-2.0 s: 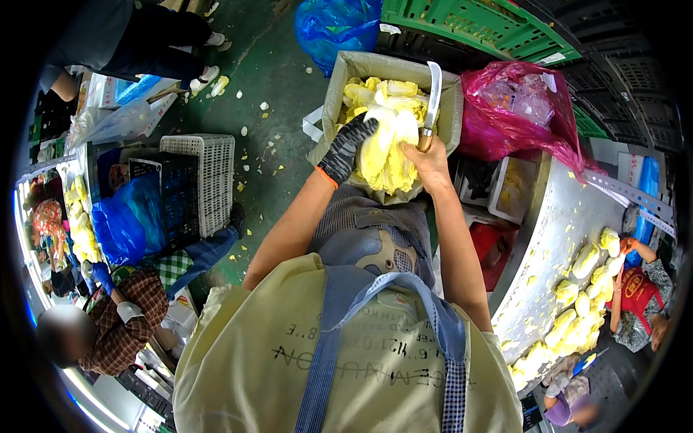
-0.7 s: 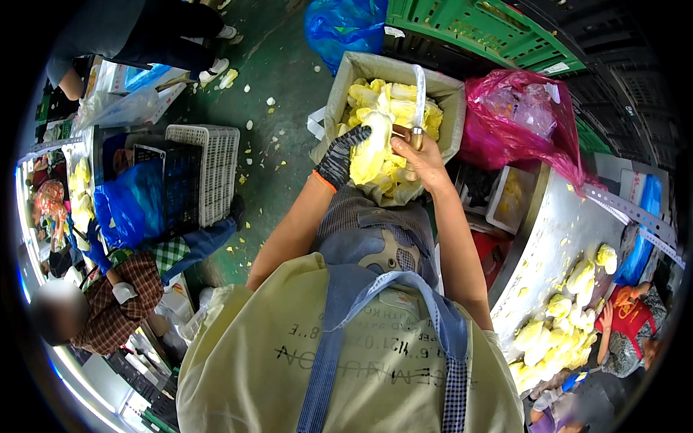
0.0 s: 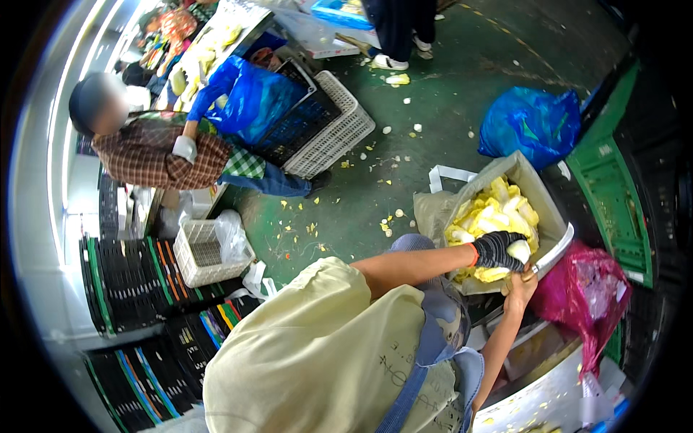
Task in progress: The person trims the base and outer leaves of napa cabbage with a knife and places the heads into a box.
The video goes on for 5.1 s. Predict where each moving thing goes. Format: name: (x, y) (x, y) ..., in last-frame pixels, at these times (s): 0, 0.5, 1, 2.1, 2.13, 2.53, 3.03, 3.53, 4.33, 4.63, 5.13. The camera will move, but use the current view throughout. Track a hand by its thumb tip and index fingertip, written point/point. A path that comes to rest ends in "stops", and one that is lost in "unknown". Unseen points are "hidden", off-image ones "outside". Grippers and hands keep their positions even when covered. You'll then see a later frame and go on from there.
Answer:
curved knife with wooden handle: (550, 254) (564, 246) (537, 237) (544, 252) (543, 249) (541, 243) (534, 241) stops
napa cabbage head: (515, 253) (503, 232) (501, 244) (496, 240) (498, 241) (505, 245) (502, 251) (496, 222) (497, 227) (495, 222) (490, 225)
left hand: (519, 270)/(524, 239) (500, 204)/(513, 207) (506, 221)/(513, 226) (502, 223)/(511, 230) (503, 222)/(513, 230) (506, 234)/(514, 230) (507, 248)/(511, 235) (499, 200)/(511, 213) (500, 212)/(506, 213) (494, 204)/(501, 206) (491, 199)/(501, 206)
right hand: (512, 271)/(520, 262) (524, 251)/(531, 242) (507, 250)/(507, 248) (517, 257)/(523, 260) (519, 255)/(526, 259) (510, 251)/(513, 251) (502, 260)/(509, 262) (515, 254)/(518, 261) (496, 250)/(502, 247) stops

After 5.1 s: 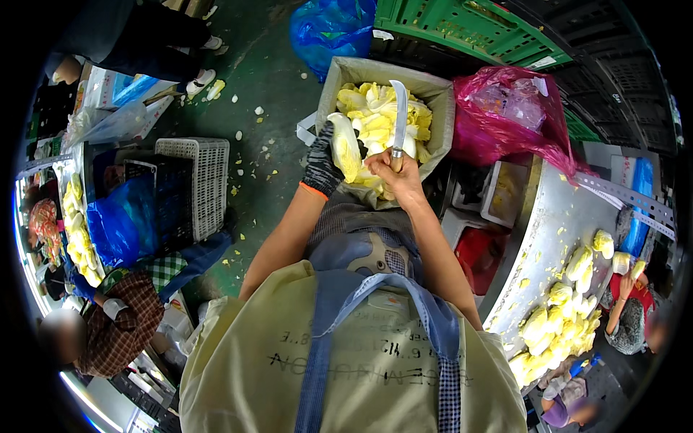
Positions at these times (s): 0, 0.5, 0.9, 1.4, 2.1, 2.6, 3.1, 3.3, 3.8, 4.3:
curved knife with wooden handle: (400, 124) (388, 128) (396, 130) (386, 147) (534, 348) (523, 380) (536, 346) (538, 357) (565, 279) (481, 180)
napa cabbage head: (344, 147) (361, 159) (354, 169) (359, 161) (545, 336) (502, 397) hidden hidden hidden hidden
napa cabbage head: hidden hidden hidden hidden (539, 336) (539, 336) (539, 334) (543, 343) (558, 275) (442, 182)
left hand: (328, 125)/(344, 121) (377, 163)/(372, 137) (365, 172)/(368, 155) (345, 132)/(352, 124) (400, 137)/(401, 140) (423, 153)/(418, 151) (420, 181)/(420, 174) (436, 196)/(441, 183) (520, 252)/(522, 240) (446, 187)/(434, 151)
right hand: (373, 165)/(377, 159) (369, 174)/(378, 166) (389, 171)/(394, 167) (367, 162)/(377, 160) (533, 333)/(527, 328) (522, 362)/(517, 361) (526, 335)/(524, 336) (530, 346)/(529, 347) (535, 276)/(539, 268) (466, 211)/(475, 206)

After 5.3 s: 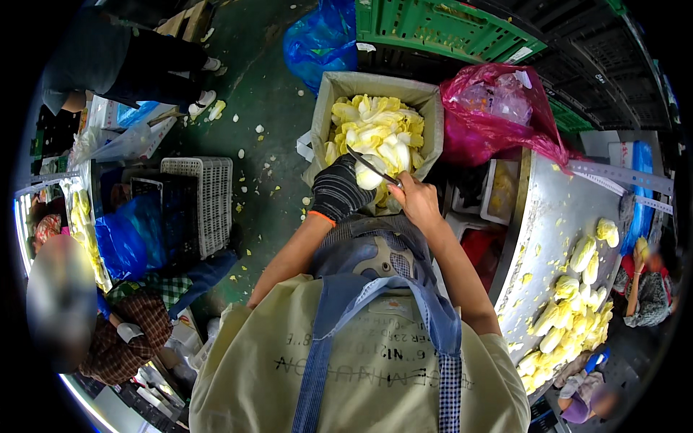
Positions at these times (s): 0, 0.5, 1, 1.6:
curved knife with wooden handle: (376, 170) (401, 137) (412, 127) (384, 120)
napa cabbage head: (369, 175) (359, 162) (357, 175) (355, 164)
left hand: (369, 187)/(358, 161) (374, 176)/(352, 146) (362, 162)/(365, 144) (357, 153)/(357, 142)
right hand: (389, 187)/(403, 182) (382, 173)/(392, 166) (382, 164)/(389, 153) (365, 169)/(371, 151)

